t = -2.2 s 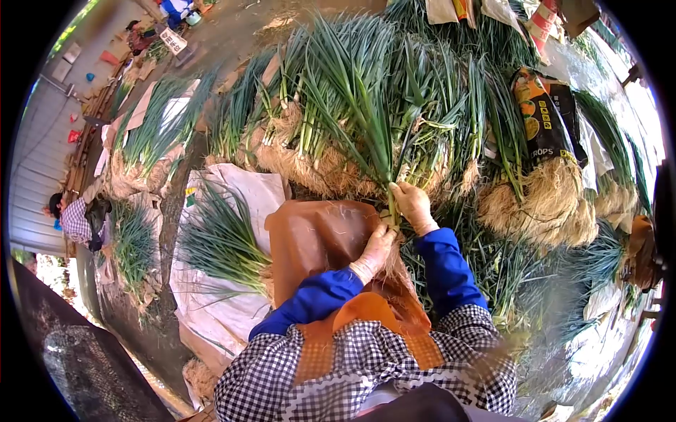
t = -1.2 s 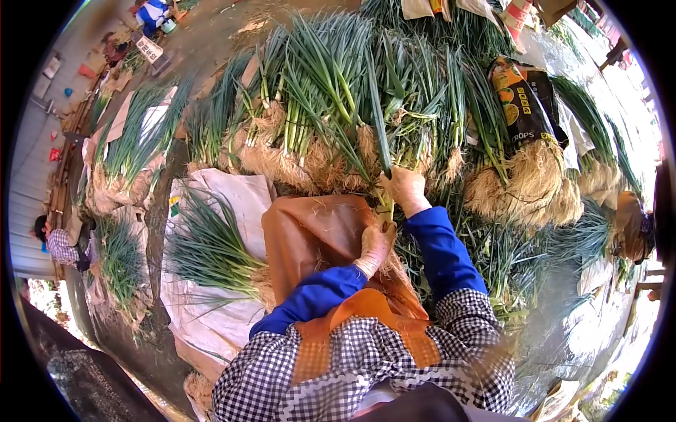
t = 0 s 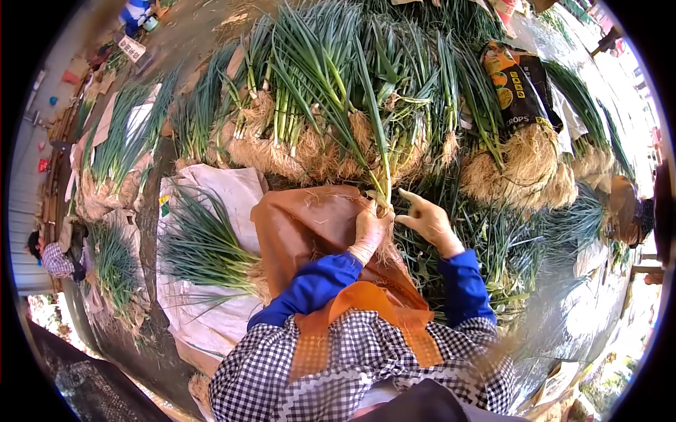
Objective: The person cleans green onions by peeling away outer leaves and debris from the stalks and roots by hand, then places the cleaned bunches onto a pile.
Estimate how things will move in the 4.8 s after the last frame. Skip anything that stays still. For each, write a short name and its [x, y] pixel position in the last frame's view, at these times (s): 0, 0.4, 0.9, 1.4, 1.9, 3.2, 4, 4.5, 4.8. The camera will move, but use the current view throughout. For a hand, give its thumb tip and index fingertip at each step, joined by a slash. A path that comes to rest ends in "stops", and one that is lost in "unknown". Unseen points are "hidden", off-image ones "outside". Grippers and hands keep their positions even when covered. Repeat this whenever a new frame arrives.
bunch of green onions: [378, 164] [371, 158] [356, 148] [331, 150] [302, 146] [284, 135] [341, 153] [340, 158] [346, 158]
left hand: [391, 212]/[385, 204] [386, 209]/[379, 193] [361, 220]/[368, 202] [322, 223]/[334, 216] [312, 214]/[317, 205] [269, 192]/[275, 200] [370, 198]/[375, 188] [363, 200]/[361, 197] [364, 207]/[373, 205]
right hand: [402, 218]/[405, 194] [405, 240]/[404, 245] [359, 162]/[361, 166] [328, 185]/[323, 198] [341, 183]/[342, 190] [444, 237]/[451, 235] [375, 188]/[368, 189] [426, 204]/[426, 215] [394, 178]/[389, 178]

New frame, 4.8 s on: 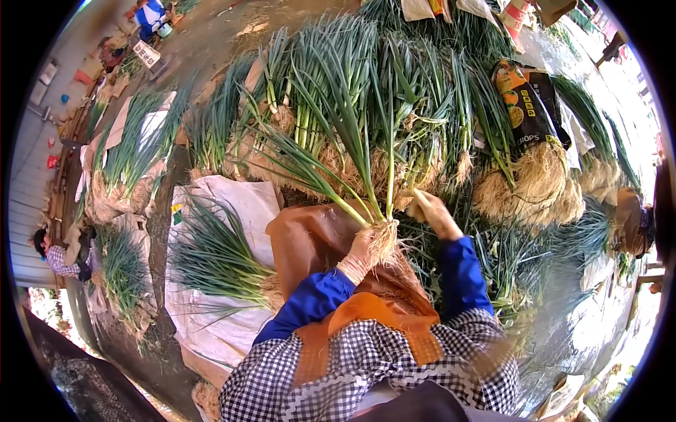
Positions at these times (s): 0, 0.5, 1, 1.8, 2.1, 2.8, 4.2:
bunch of green onions: [367, 177] [355, 181] [361, 183] [364, 185] [370, 179] [354, 185] [361, 173]
left hand: [383, 226]/[391, 224] [369, 224]/[374, 222] [384, 230]/[381, 217] [378, 226]/[379, 220] [377, 223]/[382, 219] [366, 220]/[368, 216] [361, 219]/[373, 215]
right hand: [413, 198]/[407, 197] [403, 223]/[400, 234] [376, 214]/[386, 219] [383, 226]/[389, 236] [435, 224]/[441, 232] [400, 218]/[397, 232] [370, 199]/[375, 197]

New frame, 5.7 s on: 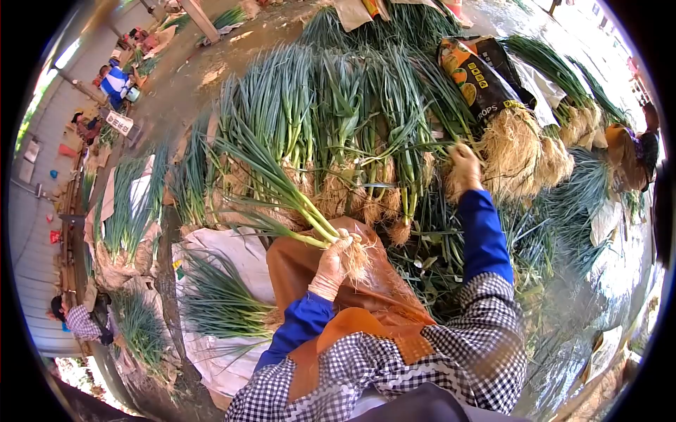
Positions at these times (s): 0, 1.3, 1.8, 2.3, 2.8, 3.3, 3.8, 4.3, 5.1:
bunch of green onions: [299, 200] [337, 211] [333, 210] [346, 211] [343, 211] [342, 205] [345, 211] stops
left hand: [347, 240]/[343, 234] [380, 236]/[379, 232] [387, 241]/[386, 237] [381, 234]/[383, 230] [380, 235]/[380, 231] [378, 237]/[386, 234] [377, 237]/[381, 234] [380, 244]/[379, 238] [385, 243]/[381, 239]
right hand: [449, 147]/[449, 151] [490, 253]/[487, 254] [395, 187]/[386, 192] [442, 233]/[451, 222] [403, 277]/[411, 278] [383, 194]/[376, 197] [422, 262]/[430, 261] [375, 248]/[384, 250] [384, 219]/[391, 224]

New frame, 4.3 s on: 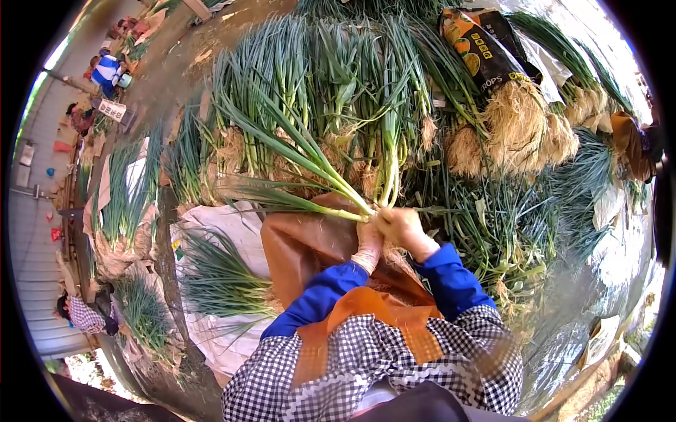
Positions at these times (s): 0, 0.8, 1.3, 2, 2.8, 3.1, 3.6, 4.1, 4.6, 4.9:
left hand: [380, 216]/[380, 210] [386, 214]/[382, 211] [369, 210]/[378, 205] stops
right hand: [376, 220]/[385, 222] [385, 189]/[393, 195] [408, 176]/[401, 187] [423, 213]/[428, 212] [427, 201]/[431, 204] [369, 179]/[369, 182] [376, 175]/[375, 174] [381, 179]/[381, 184] [395, 230]/[396, 226] [380, 196]/[375, 202]

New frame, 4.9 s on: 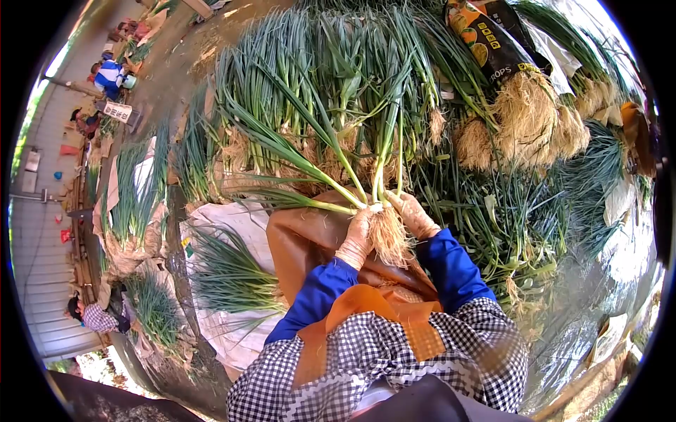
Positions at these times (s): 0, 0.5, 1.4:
bunch of green onions: [353, 175] [350, 179] [325, 160]
left hand: [375, 208]/[382, 205] [368, 211]/[375, 210] [333, 209]/[346, 180]
right hand: [387, 192]/[383, 198] [381, 194]/[373, 197] [404, 147]/[404, 146]

